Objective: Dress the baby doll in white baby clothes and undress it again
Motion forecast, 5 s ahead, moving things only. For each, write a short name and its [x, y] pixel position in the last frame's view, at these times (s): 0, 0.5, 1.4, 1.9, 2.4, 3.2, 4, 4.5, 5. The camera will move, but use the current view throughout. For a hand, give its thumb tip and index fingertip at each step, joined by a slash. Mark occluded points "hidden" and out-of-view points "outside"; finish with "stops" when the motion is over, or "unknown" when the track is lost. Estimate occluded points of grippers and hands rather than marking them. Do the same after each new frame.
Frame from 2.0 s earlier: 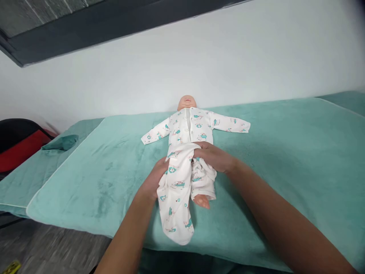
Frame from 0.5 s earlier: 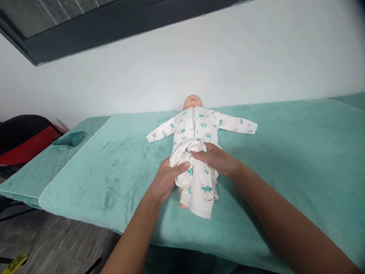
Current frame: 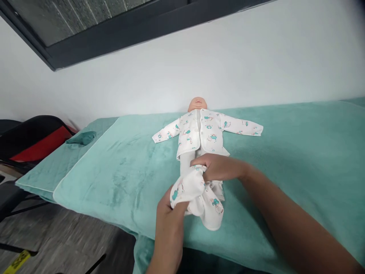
white printed baby pants: [198, 196] [192, 205] [189, 184] [189, 187] [188, 180] [191, 175] [192, 177] [198, 177] [198, 177]
white printed baby shirt: [201, 132] [201, 132] [201, 132] [201, 132] [201, 132] [201, 132] [201, 132] [201, 127] [222, 132]
left hand: [189, 191]/[188, 182] [185, 209]/[181, 199] [177, 172]/[174, 174] [176, 184]/[175, 175] [175, 163]/[174, 159] [179, 163]/[177, 153] [169, 162]/[170, 168] [196, 152]/[194, 141] [157, 143]/[154, 144]
right hand: [199, 183]/[197, 180] [196, 188]/[194, 186] [191, 168]/[193, 171] [192, 174]/[193, 170] [191, 167]/[194, 166] [198, 159]/[196, 157] [191, 163]/[193, 162] [205, 147]/[208, 149] [264, 137]/[267, 144]

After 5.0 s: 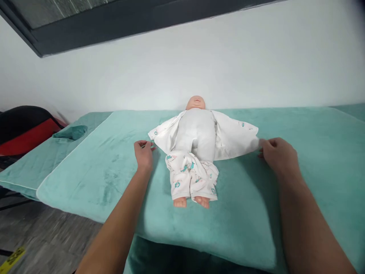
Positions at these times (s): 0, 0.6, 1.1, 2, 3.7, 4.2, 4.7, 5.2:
white printed baby pants: [193, 175] [188, 179] [184, 177] [190, 166] [198, 154] stops
baby doll: [195, 142] [195, 142] [195, 142] [195, 142] [196, 133] stops
left hand: [152, 141]/[149, 142] [172, 166]/[174, 165] [171, 160]/[168, 161] [174, 144]/[172, 147] [184, 126]/[188, 131] [185, 126]/[185, 131] unknown
right hand: [259, 139]/[261, 145] [212, 176]/[217, 174] [208, 184]/[205, 174] [214, 150]/[208, 144] [212, 128]/[215, 135] [211, 126]/[207, 126] [211, 126]/[209, 126] [212, 116]/[211, 118]

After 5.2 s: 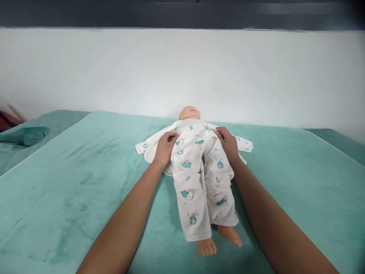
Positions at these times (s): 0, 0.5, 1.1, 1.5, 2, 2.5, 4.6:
left hand: [179, 137]/[179, 138] [174, 136]/[174, 138] [182, 133]/[179, 134] [170, 131]/[175, 139] [171, 137]/[172, 142] [175, 140]/[174, 129] unknown
right hand: [215, 132]/[212, 134] [206, 124]/[206, 128] [191, 120]/[195, 123] [194, 124]/[195, 125] [209, 134]/[212, 141] [211, 143]/[208, 144] [209, 147]/[206, 145]

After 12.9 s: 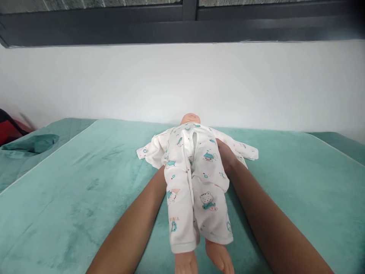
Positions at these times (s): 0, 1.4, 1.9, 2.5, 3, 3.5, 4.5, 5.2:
white printed baby pants: hidden [198, 182] [200, 183] [198, 182] [196, 184] [194, 183] [188, 194] [192, 188]

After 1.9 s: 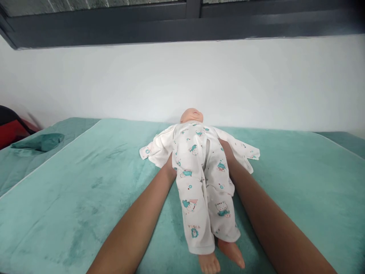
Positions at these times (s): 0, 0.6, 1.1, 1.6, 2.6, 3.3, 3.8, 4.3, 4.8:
white printed baby pants: [203, 183] [201, 182] [199, 184] [198, 183] [192, 193] [196, 187] [197, 187] [197, 188] [195, 191]
right hand: [209, 146]/[209, 148] [220, 135]/[218, 132] [192, 130]/[195, 131] [199, 137]/[199, 130] outside [232, 243]/[224, 233] [235, 261]/[232, 234] [240, 263]/[237, 256] outside

